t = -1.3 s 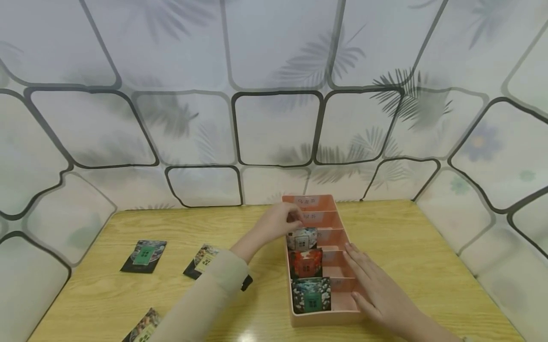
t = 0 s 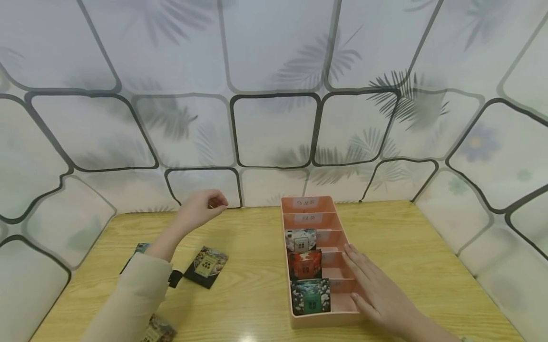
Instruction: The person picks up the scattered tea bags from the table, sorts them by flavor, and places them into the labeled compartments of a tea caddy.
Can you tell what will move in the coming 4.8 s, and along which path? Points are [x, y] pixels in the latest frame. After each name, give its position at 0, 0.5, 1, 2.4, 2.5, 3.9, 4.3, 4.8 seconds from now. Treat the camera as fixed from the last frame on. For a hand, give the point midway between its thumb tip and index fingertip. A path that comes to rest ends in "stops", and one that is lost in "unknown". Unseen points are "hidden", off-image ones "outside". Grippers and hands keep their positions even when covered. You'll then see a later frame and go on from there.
left hand: [227, 207] [192, 207] [166, 215] [141, 237] [141, 238] [143, 247] [142, 246] [138, 237]

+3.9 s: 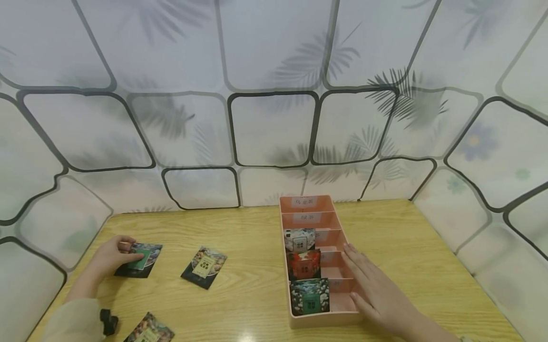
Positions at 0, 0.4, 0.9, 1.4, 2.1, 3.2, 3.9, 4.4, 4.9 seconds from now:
black tea bag with green label: [140, 260] [140, 261] [137, 257] [140, 248] [164, 228] [220, 212] [253, 205] [278, 202] [296, 204]
left hand: [140, 248] [139, 247] [135, 238] [135, 230] [158, 215] [216, 200] [248, 193] [272, 190] [287, 193]

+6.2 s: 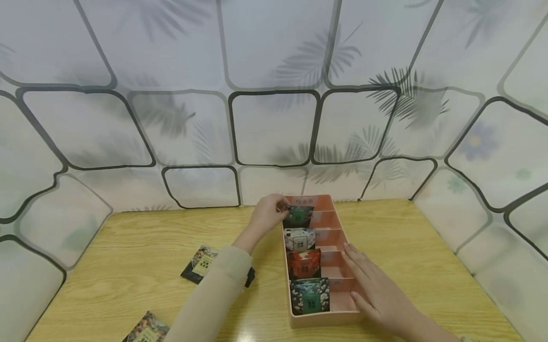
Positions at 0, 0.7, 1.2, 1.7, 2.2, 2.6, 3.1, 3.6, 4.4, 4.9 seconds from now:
black tea bag with yellow label: [200, 264] [200, 264] [200, 264] [200, 264] [200, 264] [200, 264] [200, 264] [200, 264] [210, 270] [211, 269]
left hand: [289, 209] [289, 208] [279, 201] [255, 199] [234, 207] [224, 218] [213, 233] [206, 241] [206, 251] [208, 255]

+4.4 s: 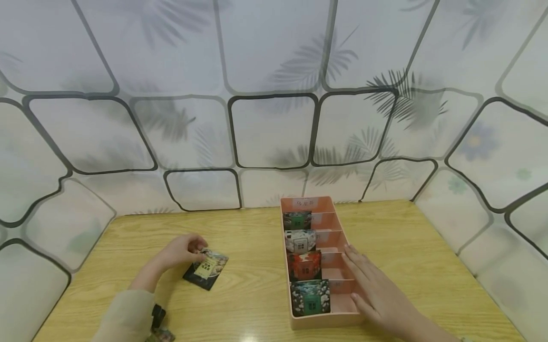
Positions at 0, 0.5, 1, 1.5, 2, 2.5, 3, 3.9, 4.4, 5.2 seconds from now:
black tea bag with yellow label: [206, 269] [207, 269] [206, 268] [205, 268] [204, 266] [206, 260] [218, 248] [247, 220] [259, 204] [284, 188]
left hand: [207, 253] [210, 257] [209, 258] [207, 254] [207, 247] [209, 241] [220, 229] [244, 206] [256, 191] [277, 176]

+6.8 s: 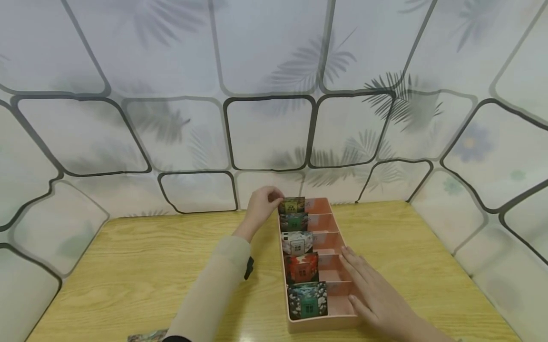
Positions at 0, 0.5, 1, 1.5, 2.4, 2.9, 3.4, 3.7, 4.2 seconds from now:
black tea bag with yellow label: [291, 206] [292, 210] [299, 220] stops
left hand: [284, 198] [285, 203] [287, 213] [274, 206] [243, 214] [220, 237] [191, 260] [177, 277] [155, 306]
right hand: [343, 274] [342, 278] [361, 291] [356, 288] stops

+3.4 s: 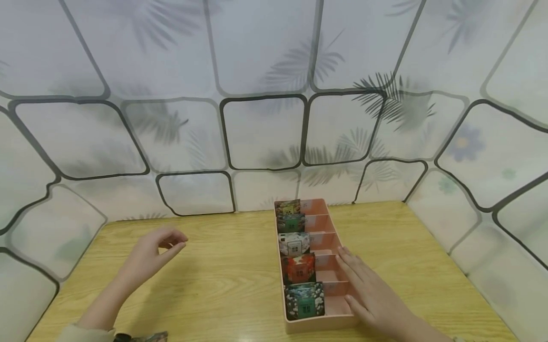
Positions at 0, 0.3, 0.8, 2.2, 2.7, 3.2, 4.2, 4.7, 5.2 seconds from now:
black tea bag with yellow label: [151, 338] [151, 338] [151, 338] [151, 338] [145, 341] [148, 335] [156, 322] [171, 300] [193, 272]
left hand: [189, 243] [175, 258] [155, 282] [143, 331] [146, 332] unknown

